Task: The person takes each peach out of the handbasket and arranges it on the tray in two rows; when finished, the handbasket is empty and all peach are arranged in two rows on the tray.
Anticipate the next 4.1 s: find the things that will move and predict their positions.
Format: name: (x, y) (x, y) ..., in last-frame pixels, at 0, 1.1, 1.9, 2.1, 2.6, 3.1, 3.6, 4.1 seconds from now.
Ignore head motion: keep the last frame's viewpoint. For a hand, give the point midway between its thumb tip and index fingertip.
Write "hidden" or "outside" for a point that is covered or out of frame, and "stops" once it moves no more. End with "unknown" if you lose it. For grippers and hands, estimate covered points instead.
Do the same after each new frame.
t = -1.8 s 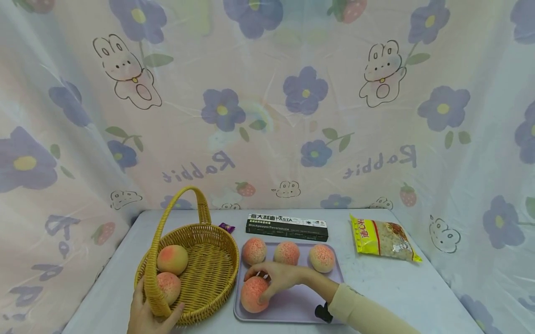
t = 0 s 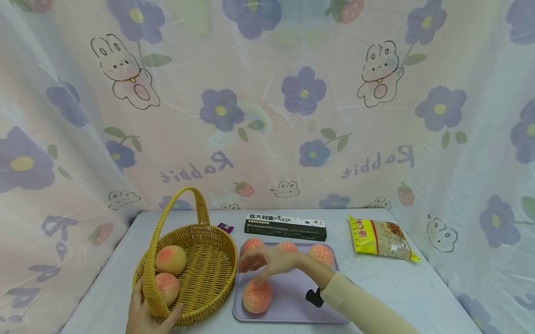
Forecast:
yellow peach with red blush: (171, 261) (171, 261) (170, 260) (170, 260) (172, 260) (183, 263) (188, 266) (188, 267)
right hand: (246, 277) (174, 277) (162, 261) (163, 262) (169, 263) (175, 264) (179, 269) (179, 269)

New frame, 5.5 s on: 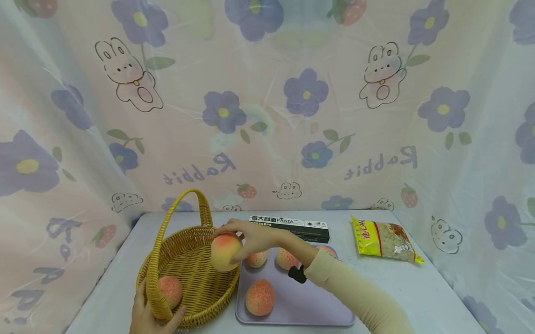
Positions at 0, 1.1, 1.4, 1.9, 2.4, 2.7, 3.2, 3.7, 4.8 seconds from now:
yellow peach with red blush: (226, 252) (298, 296) stops
right hand: (222, 253) (295, 296) (296, 298) (297, 299) (286, 283) (254, 278) (199, 281) (167, 278) (157, 284)

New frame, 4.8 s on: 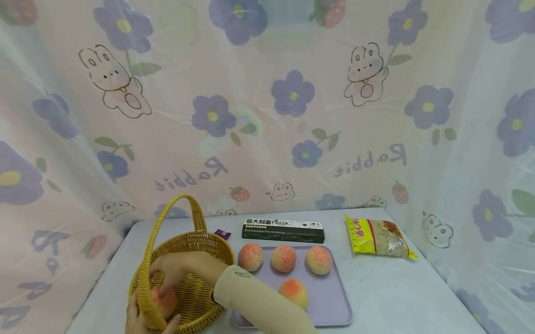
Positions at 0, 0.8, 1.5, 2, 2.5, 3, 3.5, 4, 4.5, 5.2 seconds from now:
pink and cream speckled peach: (163, 301) (162, 300) (162, 299) (166, 301) (164, 289) (173, 265) (216, 257) (300, 269) (328, 293) (328, 300)
right hand: (151, 293) (153, 302) (152, 302) (154, 305) (156, 292) (166, 268) (214, 256) (299, 267) (329, 292) (330, 298)

